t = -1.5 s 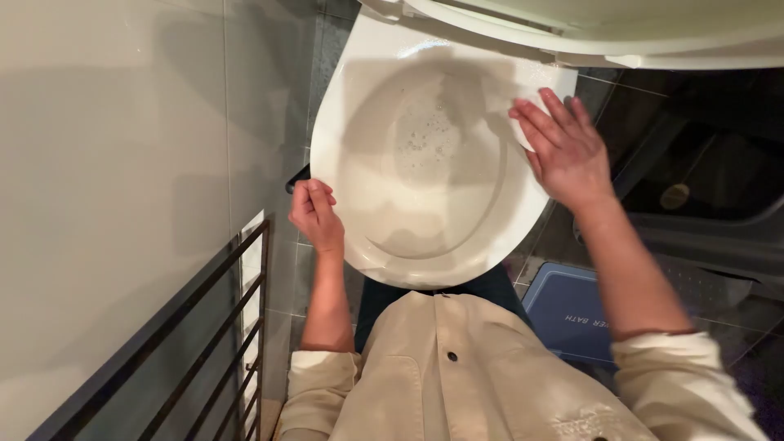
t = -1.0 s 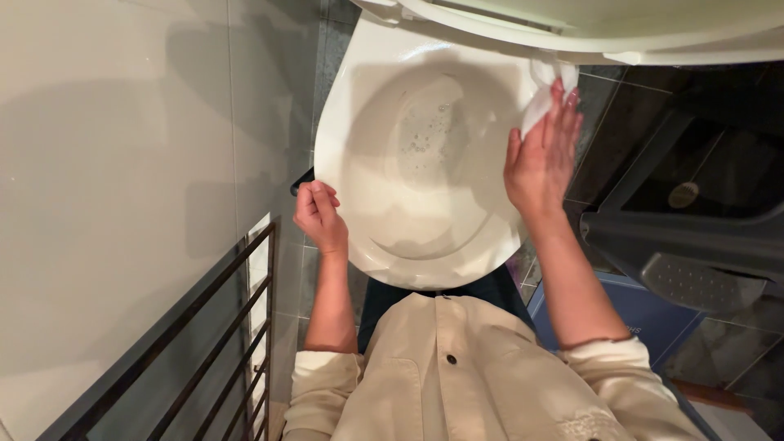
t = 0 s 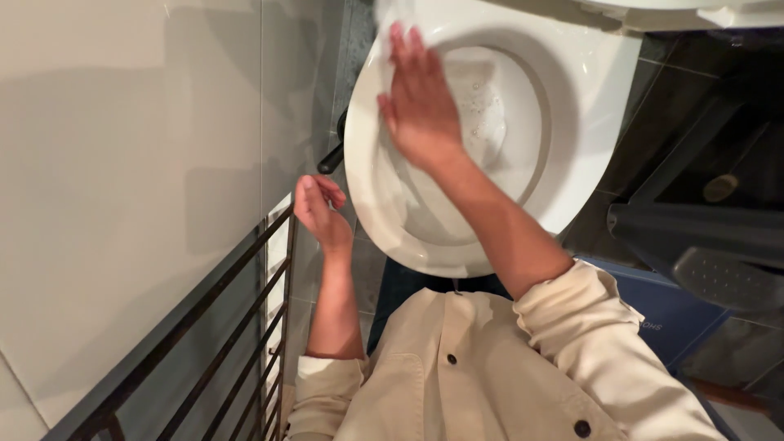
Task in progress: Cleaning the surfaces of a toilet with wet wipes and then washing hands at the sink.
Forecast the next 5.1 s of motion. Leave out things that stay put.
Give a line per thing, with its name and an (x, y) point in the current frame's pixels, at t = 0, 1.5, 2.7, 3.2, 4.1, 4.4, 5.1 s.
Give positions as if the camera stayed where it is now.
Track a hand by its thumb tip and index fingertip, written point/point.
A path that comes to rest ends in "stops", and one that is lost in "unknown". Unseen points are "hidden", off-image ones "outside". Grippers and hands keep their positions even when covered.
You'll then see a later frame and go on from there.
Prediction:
white wet wipe: (394, 20) (515, 219) (543, 175) (563, 43) (349, 183) (337, 164) (474, 255)
left hand: (306, 180)/(335, 189) (350, 191)/(374, 204) (362, 198)/(381, 204) (364, 197)/(380, 207) (296, 216)/(328, 219) (314, 203)/(323, 188) (369, 224)/(378, 226)
right hand: (379, 94)/(395, 43) (522, 248)/(518, 227) (546, 221)/(535, 202) (592, 72)/(590, 25) (362, 232)/(348, 224) (344, 207)/(342, 194) (494, 286)/(493, 275)

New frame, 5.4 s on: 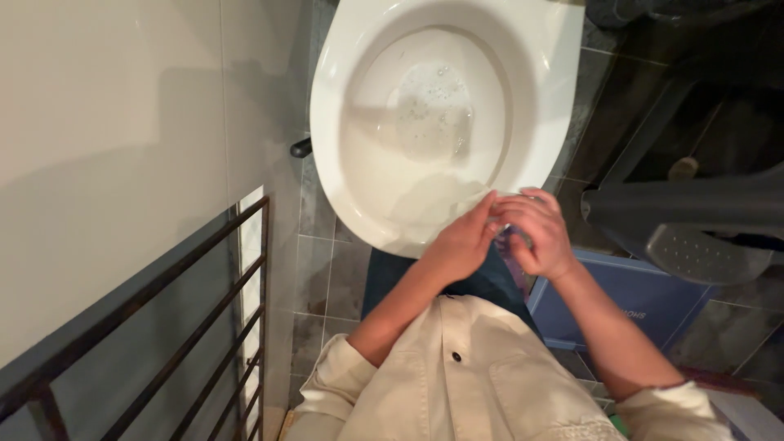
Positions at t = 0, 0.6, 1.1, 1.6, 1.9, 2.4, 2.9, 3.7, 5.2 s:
white wet wipe: (488, 206) (575, 43) (547, 15) (370, 18) (321, 101) (362, 152) (441, 141) (466, 110) (462, 124)
left hand: (494, 226)/(492, 192) (590, 94)/(597, 60) (517, 37)/(545, 8) (345, 54)/(365, 7) (338, 134)/(322, 96) (350, 178)/(354, 151) (427, 150)/(404, 117) (412, 85)/(431, 88) (429, 115)/(432, 106)
right hand: (507, 238)/(496, 223) (629, 183)/(606, 184) (615, 182)/(595, 183) (588, 177)/(569, 178) (560, 161)/(539, 164) (400, 179)/(399, 138) (458, 134)/(455, 128) (515, 80)/(494, 81) (498, 104)/(489, 90)

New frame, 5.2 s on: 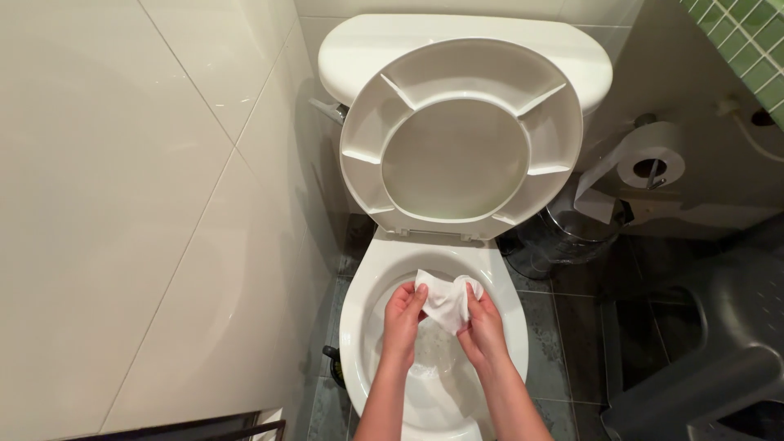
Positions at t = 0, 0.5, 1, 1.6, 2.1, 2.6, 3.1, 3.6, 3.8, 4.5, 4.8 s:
white wet wipe: (447, 298) (438, 278) (481, 88) (473, 64) (523, 79) (519, 108) (538, 138) (543, 120) (540, 160) (579, 181) (522, 193)
left hand: (425, 286)/(426, 287) (436, 285)/(426, 267) (391, 203)/(377, 181) (389, 212)/(379, 196) (395, 227)/(383, 196) (399, 230)/(387, 198) (400, 231)/(389, 199) (403, 233)/(390, 201) stops
right hand: (466, 285)/(459, 281) (441, 283)/(444, 276) (465, 117)/(469, 93) (458, 86)/(460, 74) (515, 102)/(516, 86) (515, 124)/(511, 115) (521, 138)/(542, 126) (517, 126)/(528, 120) (524, 165)/(534, 165) (567, 186)/(578, 184) (513, 193)/(525, 191)

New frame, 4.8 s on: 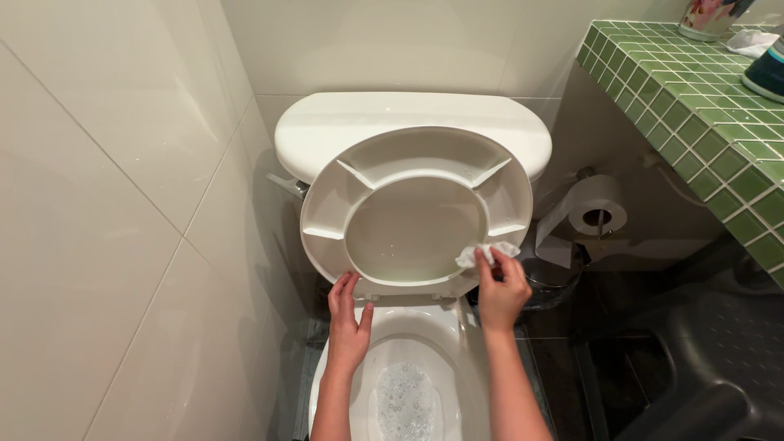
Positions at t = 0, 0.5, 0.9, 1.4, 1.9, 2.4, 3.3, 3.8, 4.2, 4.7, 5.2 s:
white wet wipe: (486, 254) (507, 249) (481, 274) (369, 163) (306, 217) (315, 222) (326, 264) (348, 256) (363, 277) (330, 270) (328, 263)
left hand: (368, 302)/(358, 275) (369, 303)/(359, 276) (369, 302)/(358, 275) (354, 301)/(352, 281) (339, 312)/(342, 295) (335, 316)/(337, 300) (318, 293)/(312, 279) (356, 259)/(338, 249) (363, 283)/(358, 279) (336, 277)/(332, 268) (323, 278)/(320, 266)
right hand: (478, 255)/(489, 251) (503, 248)/(511, 243) (481, 275)/(486, 272) (379, 181)/(371, 178) (333, 230)/(312, 228) (336, 227)/(330, 235) (345, 278)/(336, 274) (369, 284)/(359, 279) (434, 330)/(423, 326) (340, 279)/(329, 268) (333, 278)/(329, 276)

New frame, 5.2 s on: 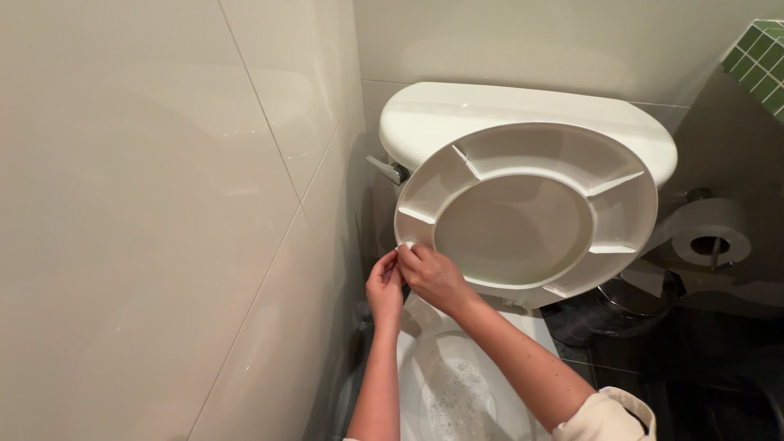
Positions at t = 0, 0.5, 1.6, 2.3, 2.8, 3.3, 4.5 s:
white wet wipe: (405, 249) (399, 222) (437, 159) (481, 155) (514, 159) (471, 145) (616, 192)
left hand: (399, 263)/(397, 251) (404, 272)/(401, 257) (411, 277)/(401, 258) stops
right hand: (409, 264)/(404, 262) (401, 233)/(401, 235) (441, 175)/(432, 170) (491, 160)/(483, 152) (519, 171)/(508, 162) (481, 155)/(474, 143) (615, 194)/(630, 178)

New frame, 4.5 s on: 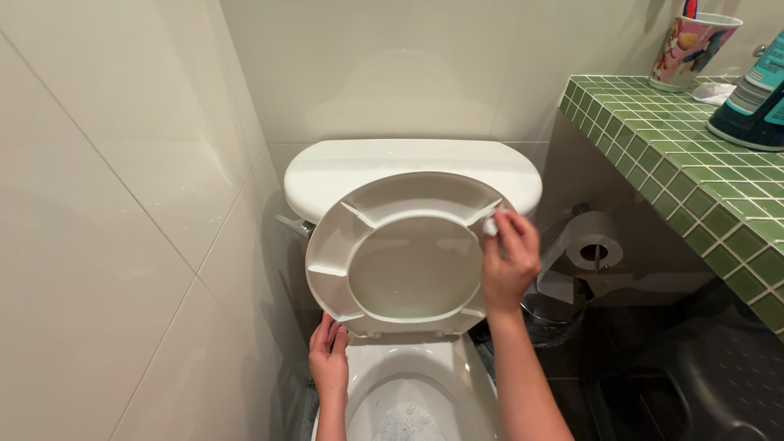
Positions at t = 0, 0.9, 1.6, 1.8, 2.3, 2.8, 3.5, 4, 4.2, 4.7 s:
white wet wipe: (491, 224) (489, 236) (492, 300) (481, 308) (477, 308) (490, 328) (444, 334) (432, 333) (389, 337) (359, 336)
left hand: (340, 331)/(329, 316) (350, 333)/(330, 316) (352, 336)/(332, 320) (353, 335)/(333, 320) (355, 335)/(333, 321) (353, 337)/(338, 323) (352, 345)/(337, 326) stops
right hand: (491, 225)/(499, 211) (495, 247)/(484, 239) (495, 303)/(494, 296) (487, 314)/(482, 303) (489, 315)/(479, 306) (490, 334)/(494, 326) (445, 333)/(456, 327) (439, 329)/(450, 327) (395, 336)/(405, 331) (364, 341)/(361, 331)

